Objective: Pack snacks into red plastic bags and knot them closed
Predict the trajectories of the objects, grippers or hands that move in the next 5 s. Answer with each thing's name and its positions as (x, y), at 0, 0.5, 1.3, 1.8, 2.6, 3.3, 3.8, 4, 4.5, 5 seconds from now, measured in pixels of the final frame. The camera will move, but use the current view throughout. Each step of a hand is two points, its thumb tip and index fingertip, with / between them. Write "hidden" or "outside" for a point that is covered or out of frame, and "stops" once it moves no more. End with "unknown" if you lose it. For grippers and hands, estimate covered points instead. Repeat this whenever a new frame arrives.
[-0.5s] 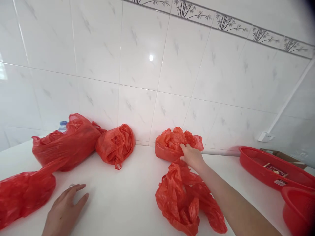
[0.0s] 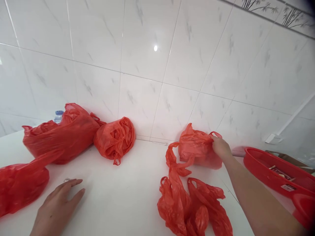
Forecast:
stuffed red plastic bag with loop handles: (199, 148) (206, 151) stops
small red plastic bag: (212, 206) (212, 206) (195, 195) (172, 186) (177, 189) (171, 197) (179, 192) (179, 201) (163, 191) (163, 201)
right hand: (215, 142)/(210, 138) (218, 181)/(214, 175) (204, 201)/(199, 190) (189, 189)/(189, 183) (182, 199)/(179, 189) (196, 200)/(187, 184) (181, 195)/(178, 193) unknown

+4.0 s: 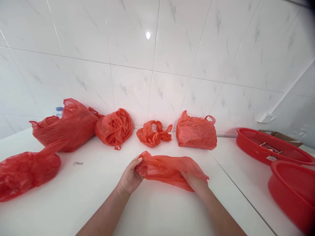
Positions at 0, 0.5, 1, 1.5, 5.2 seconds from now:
small red plastic bag: (170, 170) (159, 166) (158, 173) (161, 181) (161, 172)
left hand: (144, 158)/(146, 157) (133, 152)/(137, 155) (161, 176)/(161, 176) (148, 188)/(151, 166) (139, 162)/(136, 155)

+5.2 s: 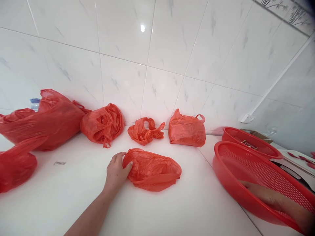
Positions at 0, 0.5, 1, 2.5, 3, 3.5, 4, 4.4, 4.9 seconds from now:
small red plastic bag: (153, 170) (153, 171) (153, 171) (151, 171) (151, 168) (151, 170) (143, 169) (148, 165) (151, 166)
left hand: (130, 161)/(126, 154) (130, 161)/(127, 154) (130, 161)/(127, 154) (130, 162)/(127, 154) (130, 161)/(127, 153) (126, 160)/(121, 151) (153, 173)/(153, 165) (142, 158)/(144, 156) (150, 168)/(153, 162)

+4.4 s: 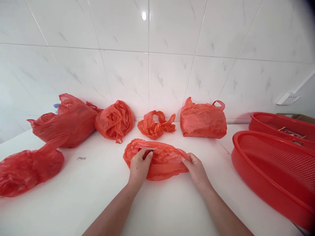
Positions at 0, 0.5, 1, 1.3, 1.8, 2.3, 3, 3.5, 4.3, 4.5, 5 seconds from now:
small red plastic bag: (158, 160) (162, 161) (165, 164) (165, 162) (173, 144) (163, 166) (162, 163) (165, 170) (165, 184) stops
left hand: (151, 152)/(154, 151) (160, 163)/(164, 156) (142, 159)/(132, 148) (141, 148)/(142, 145) (135, 118)/(132, 112) (105, 122)/(112, 107) (153, 149)/(156, 146) unknown
right hand: (182, 157)/(185, 162) (186, 155)/(184, 155) (194, 152)/(198, 151) (193, 149)/(196, 148) (217, 133)/(219, 127) (226, 131)/(222, 120) (180, 136)/(175, 137) (174, 138)/(166, 145) (157, 155)/(156, 155) (160, 149)/(160, 154) (161, 155)/(155, 157)

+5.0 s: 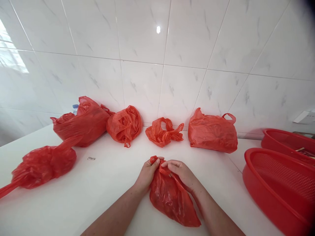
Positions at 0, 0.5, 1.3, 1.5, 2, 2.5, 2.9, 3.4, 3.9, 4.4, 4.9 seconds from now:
small red plastic bag: (172, 196) (173, 193) (179, 183) (177, 183) (176, 188) (89, 156) (81, 160) stops
small red plastic bag: hidden hidden hidden hidden hidden hidden (174, 133) (184, 136) (181, 160) (161, 155) (169, 160)
left hand: (160, 159)/(164, 159) (168, 168)/(164, 170) (154, 159)/(150, 169) (150, 157)/(147, 167) (168, 188)/(173, 175) (94, 157)/(92, 150) (134, 172)/(141, 165) (135, 171)/(140, 161) (163, 156)/(163, 147) (157, 159)/(154, 155) (149, 153)/(150, 154)
right hand: (170, 164)/(164, 166) (172, 167)/(170, 165) (199, 154)/(200, 155) (195, 157)/(195, 155) (174, 165)/(174, 167) (174, 159)/(172, 157) (173, 145)/(178, 133) (184, 144)/(182, 143) (177, 175)/(174, 175) (185, 168)/(184, 163) (192, 168)/(192, 170)

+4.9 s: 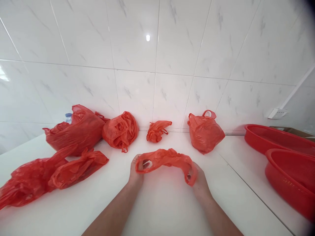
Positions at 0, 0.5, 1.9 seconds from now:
small red plastic bag: (166, 160) (178, 166) (174, 164)
left hand: (147, 156)/(148, 157) (160, 173)/(165, 161) (149, 156)/(149, 160)
right hand: (187, 166)/(187, 168) (189, 164)/(188, 161) (211, 157)/(209, 158)

